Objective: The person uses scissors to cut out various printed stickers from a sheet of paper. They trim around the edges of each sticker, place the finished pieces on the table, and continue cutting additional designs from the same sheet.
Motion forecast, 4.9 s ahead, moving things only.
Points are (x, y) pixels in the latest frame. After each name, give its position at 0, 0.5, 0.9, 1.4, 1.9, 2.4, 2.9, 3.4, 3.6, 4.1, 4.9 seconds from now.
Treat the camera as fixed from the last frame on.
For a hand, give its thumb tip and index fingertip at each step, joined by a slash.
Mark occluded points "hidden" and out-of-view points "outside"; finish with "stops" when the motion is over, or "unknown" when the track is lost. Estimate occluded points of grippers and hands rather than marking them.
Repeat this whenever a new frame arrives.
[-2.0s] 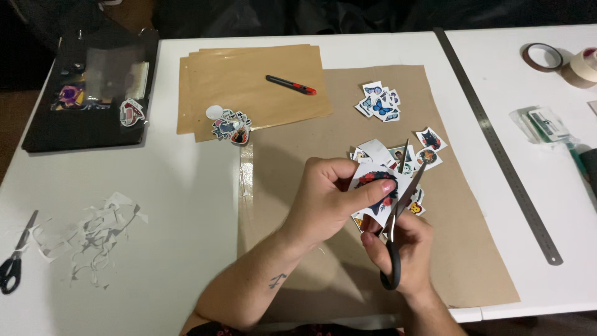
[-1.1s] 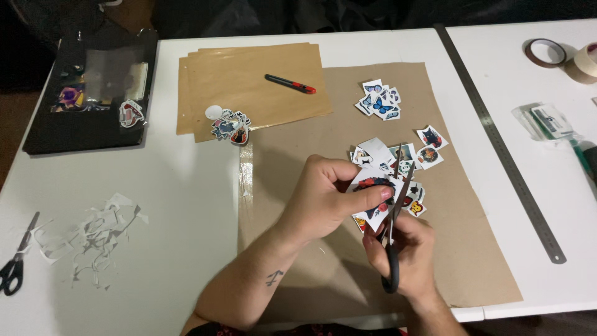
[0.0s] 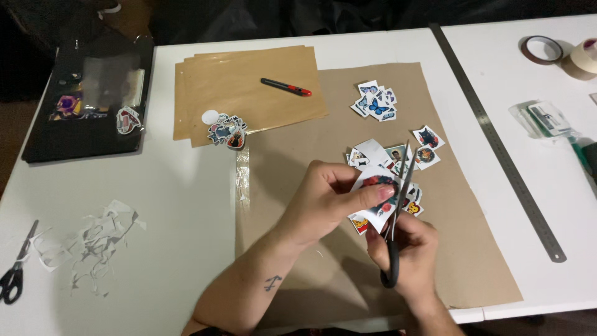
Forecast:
black-handled scissors: (393, 220) (397, 212) (400, 211) (402, 214) (403, 219) (403, 224) (404, 225) (403, 227) (403, 227) (401, 229) (412, 222)
black cat sticker with red flowers: (377, 194) (382, 191) (385, 194) (384, 193) (382, 192) (381, 191) (383, 199) (382, 198) (383, 196) (381, 202) (397, 194)
left hand: (388, 193)/(336, 202) (388, 188)/(376, 205) (392, 190)/(365, 212) (393, 191)/(392, 195) (393, 190)/(385, 197) (392, 188)/(389, 188) (393, 200)/(387, 202) (392, 199)/(393, 195) (392, 193)/(386, 197) (390, 204)/(387, 202) (407, 204)/(395, 209)
right hand: (371, 232)/(379, 237) (375, 231)/(375, 230) (377, 231)/(379, 230) (376, 228)/(382, 232) (379, 235)/(388, 239) (379, 240)/(389, 246) (380, 241)/(388, 247) (379, 242)/(390, 246) (379, 242)/(387, 248) (377, 243)/(387, 247) (384, 239)/(389, 246)

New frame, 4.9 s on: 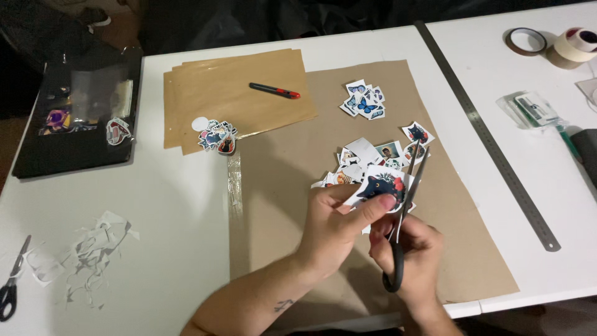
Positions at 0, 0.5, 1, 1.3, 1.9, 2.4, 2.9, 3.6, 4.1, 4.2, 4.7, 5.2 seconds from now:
black-handled scissors: (401, 218) (399, 224) (398, 226) (399, 224) (400, 226) (401, 226) (404, 236) stops
black cat sticker with red flowers: (382, 191) (379, 197) (378, 197) (379, 195) (378, 199) (380, 202) (378, 207) (383, 213) (381, 211) (382, 210) (389, 205) (387, 207)
left hand: (392, 200)/(380, 207) (389, 201)/(391, 203) (386, 201)/(386, 198) (388, 199)/(389, 194) (394, 203)/(387, 207) (397, 208)/(387, 216) (392, 215)/(390, 207) (394, 222)/(395, 212) (391, 222)/(386, 216) (391, 222)/(382, 219) (395, 206)/(395, 206) (394, 210)/(391, 213)
right hand: (375, 237)/(379, 243) (370, 239)/(380, 244) (373, 241)/(382, 247) (374, 241)/(381, 245) (375, 241)/(383, 245) (377, 242)/(382, 246) (381, 254)/(390, 260) (381, 255)/(391, 264) (380, 256)/(391, 262) (381, 256)/(390, 263) (381, 247)/(387, 253) (381, 250)/(389, 259)

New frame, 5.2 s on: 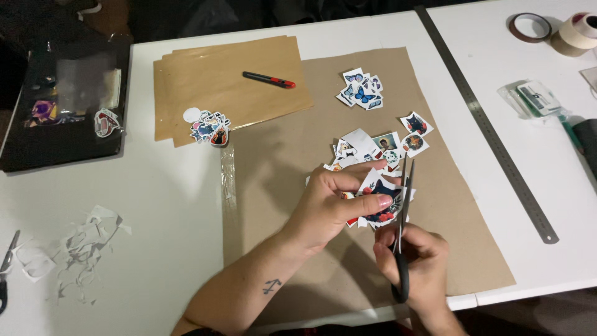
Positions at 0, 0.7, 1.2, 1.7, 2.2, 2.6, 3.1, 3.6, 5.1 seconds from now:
left hand: (389, 202)/(386, 206) (389, 209)/(359, 222) (387, 212)/(380, 215) (390, 214)/(387, 215) (392, 213)/(392, 216) (392, 211)/(392, 210) (385, 197)/(389, 182) (383, 196)/(387, 180) (387, 203)/(379, 208)
right hand: (376, 244)/(385, 253) (378, 248)/(387, 254) (376, 247)/(386, 251) (375, 241)/(382, 244) (379, 242)/(385, 246) (380, 245)/(391, 254) (377, 250)/(387, 257) (374, 257)/(384, 264) (372, 249)/(383, 258)

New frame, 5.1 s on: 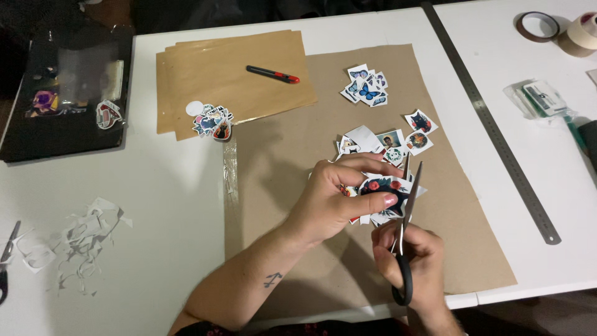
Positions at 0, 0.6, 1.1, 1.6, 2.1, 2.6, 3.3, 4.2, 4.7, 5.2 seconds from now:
black cat sticker with red flowers: (384, 196) (387, 199) (388, 202) (392, 205) (389, 200) (379, 183) (381, 197) stops
left hand: (393, 199)/(385, 204) (396, 201)/(389, 205) (398, 208)/(394, 208) (402, 215)/(380, 223) (396, 206)/(392, 203) (383, 183)/(385, 171) (389, 200)/(392, 189) stops

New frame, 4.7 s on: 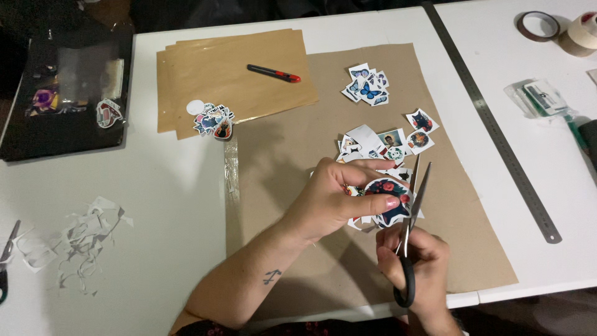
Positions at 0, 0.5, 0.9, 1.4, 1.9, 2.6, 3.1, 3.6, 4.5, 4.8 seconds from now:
black-handled scissors: (407, 231) (404, 233) (410, 225) (411, 224) (410, 229) (408, 230) (413, 228) (416, 229) (412, 231) (429, 217)
black cat sticker with red flowers: (387, 200) (386, 197) (396, 187) (396, 194) (394, 197) (391, 201) (397, 202) (400, 203) (395, 198) (354, 166)
left hand: (393, 203)/(395, 194) (394, 199)/(393, 191) (409, 196)/(411, 192) (408, 206)/(408, 205) (402, 209)/(402, 205) (402, 213)/(398, 213) (408, 215)/(406, 215) (412, 217)/(413, 217) (404, 211)/(349, 203) (359, 175)/(329, 185)
right hand: (379, 246)/(389, 259) (378, 249)/(387, 258) (381, 241)/(387, 245) (383, 239)/(393, 246) (382, 244)/(396, 253) (381, 246)/(394, 255) (384, 241)/(393, 248) (388, 242)/(398, 251) (386, 246)/(397, 252) (395, 232)/(398, 244)

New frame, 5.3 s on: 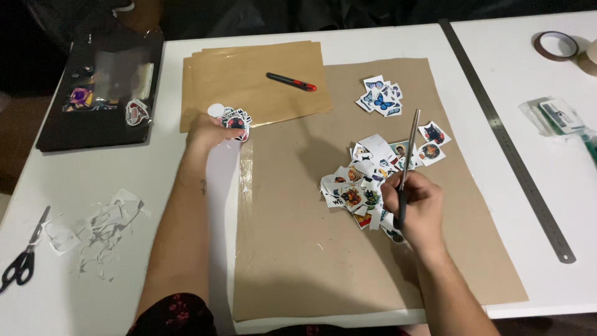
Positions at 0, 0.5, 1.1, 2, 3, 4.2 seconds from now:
black-handled scissors: (404, 177) (503, 150) (449, 142) (428, 138) (453, 137) (478, 143)
white sticker with black lettering: (334, 200) (334, 200) (334, 200) (335, 198) hidden (421, 149)
left hand: (243, 136)/(226, 132) (149, 144)/(134, 166) (147, 165)/(120, 160) (337, 212)/(337, 210) (395, 187)/(389, 182) (418, 149)/(418, 147)
right hand: (382, 186)/(389, 190) (471, 154)/(489, 133) (432, 160)/(450, 154) (418, 150)/(425, 136) (428, 139)/(449, 131) (435, 155)/(448, 146)

